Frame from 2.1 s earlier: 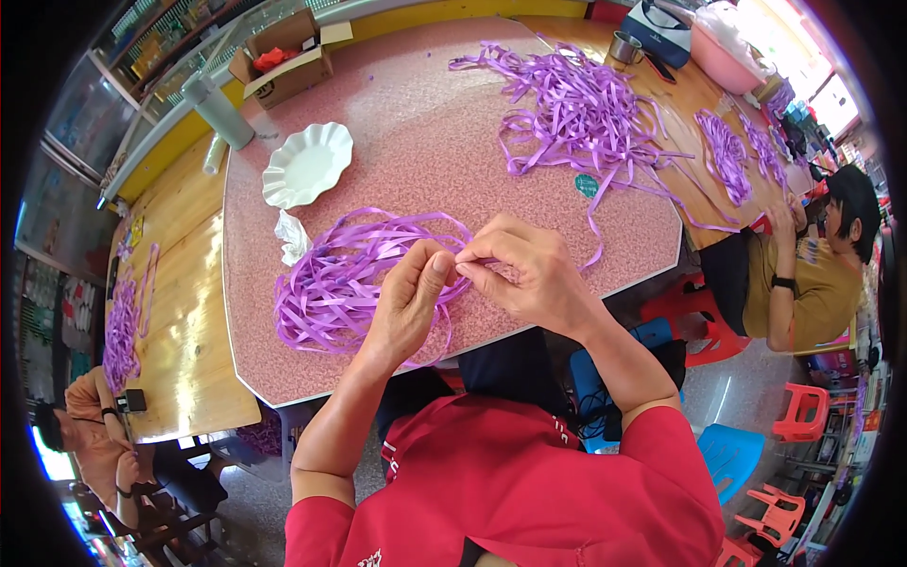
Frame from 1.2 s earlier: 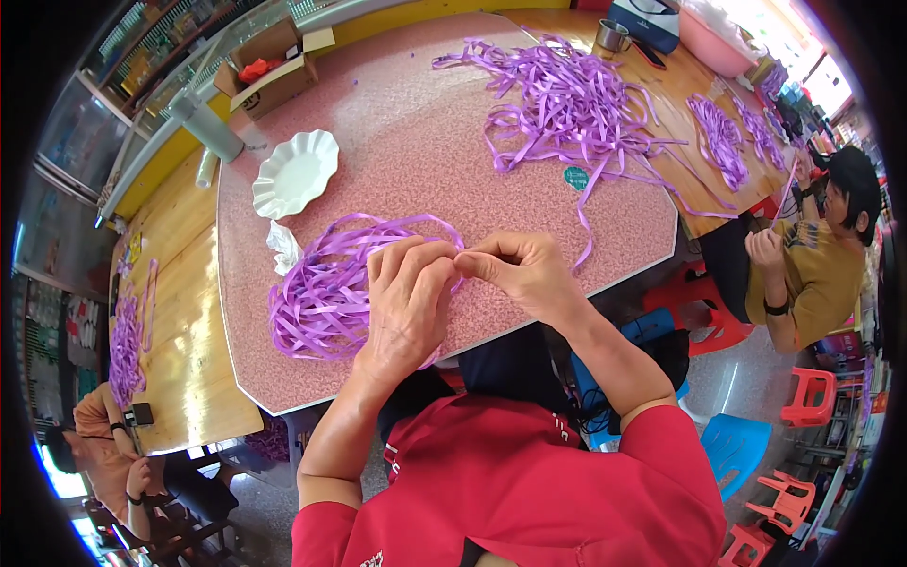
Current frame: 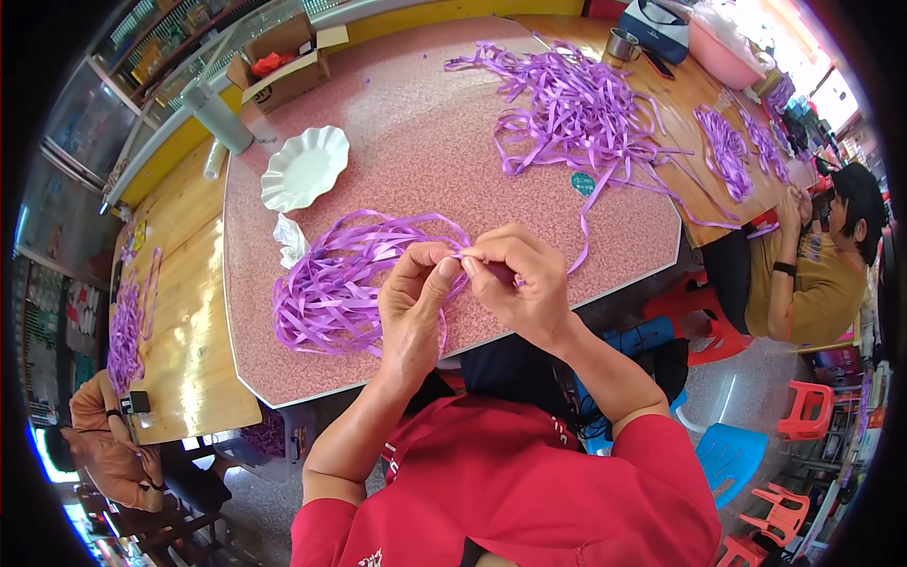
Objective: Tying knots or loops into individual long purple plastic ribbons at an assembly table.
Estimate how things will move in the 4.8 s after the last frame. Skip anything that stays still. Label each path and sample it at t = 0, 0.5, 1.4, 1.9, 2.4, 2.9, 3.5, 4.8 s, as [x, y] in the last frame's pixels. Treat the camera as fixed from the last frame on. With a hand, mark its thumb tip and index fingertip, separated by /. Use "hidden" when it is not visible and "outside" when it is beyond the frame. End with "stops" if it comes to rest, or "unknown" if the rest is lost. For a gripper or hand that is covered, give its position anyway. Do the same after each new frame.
long purple ribbon strand: [459, 255] [466, 260] [462, 267] [467, 267] [465, 289] [465, 341] [645, 226] [505, 243]
left hand: [453, 266]/[452, 259] [460, 268]/[444, 255] [458, 272]/[446, 265] [464, 276]/[450, 265] [456, 289]/[449, 277] [442, 371]/[455, 346] [494, 305]/[510, 276] [355, 279]/[354, 267]
right hand: [471, 265]/[471, 255] [477, 260]/[473, 267] [476, 274]/[470, 265] [480, 268]/[473, 266] [477, 294]/[478, 292] [487, 346]/[490, 341] [715, 145]/[699, 140] [656, 181]/[660, 176]

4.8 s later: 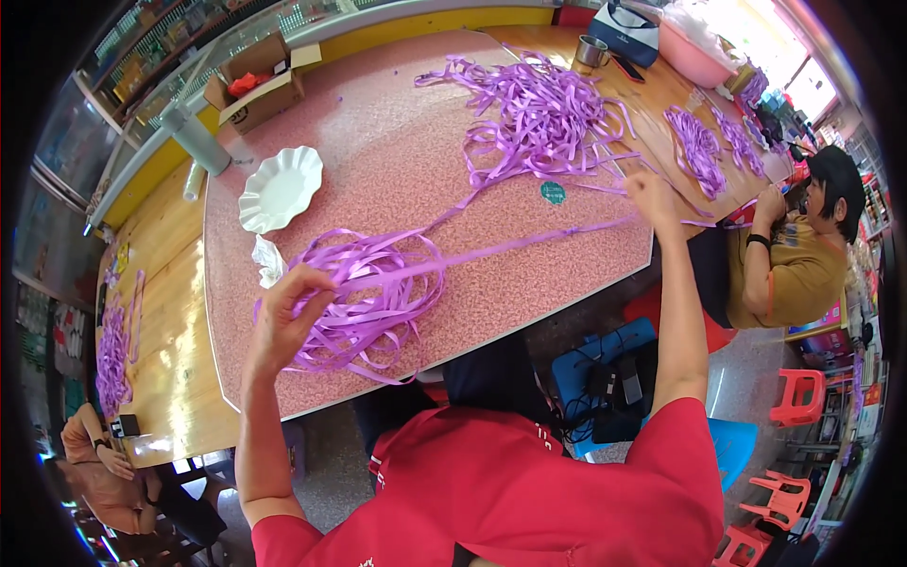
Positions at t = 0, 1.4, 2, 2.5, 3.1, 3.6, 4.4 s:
long purple ribbon strand: [475, 255] [383, 297] [404, 284] [419, 298] [418, 282] [412, 280] [409, 277]
left hand: [330, 299]/[328, 287] [372, 304]/[365, 297] [395, 273]/[405, 301] [412, 305]/[405, 301] [410, 292]/[405, 290] [409, 296]/[400, 287] [404, 288]/[400, 276]
right hand: [624, 183]/[628, 178] [394, 296]/[387, 287] [422, 287]/[412, 279] [430, 292]/[426, 284] [424, 284]/[419, 290] [421, 282]/[415, 287] [424, 290]/[416, 281]

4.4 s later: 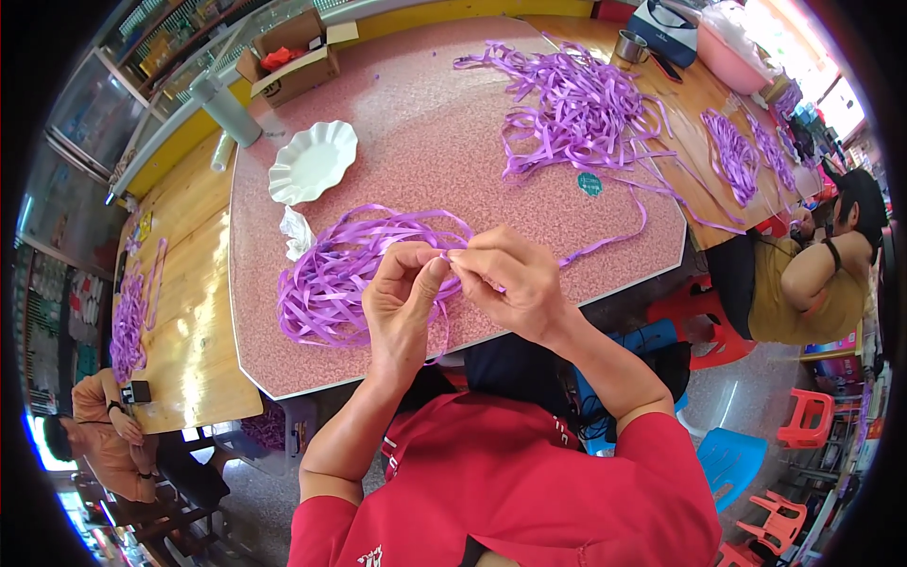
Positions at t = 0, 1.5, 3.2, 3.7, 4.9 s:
right hand: [461, 269]/[455, 259] [463, 242]/[457, 247] [464, 245]/[464, 238] [460, 241]/[459, 234] [465, 254]/[455, 260]

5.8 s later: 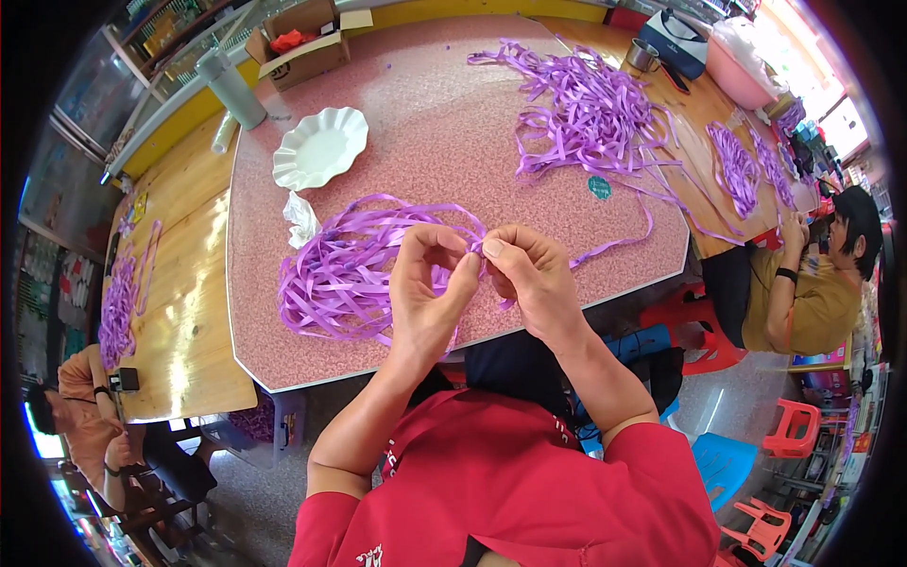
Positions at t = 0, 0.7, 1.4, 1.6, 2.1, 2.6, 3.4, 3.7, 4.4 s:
right hand: [488, 245]/[479, 255] [490, 244]/[485, 250] [486, 249]/[481, 254] [492, 247]/[487, 252] [489, 241]/[484, 247] [482, 250]/[474, 249] [483, 259]/[477, 258] [482, 259]/[478, 255] [478, 264]/[474, 252]

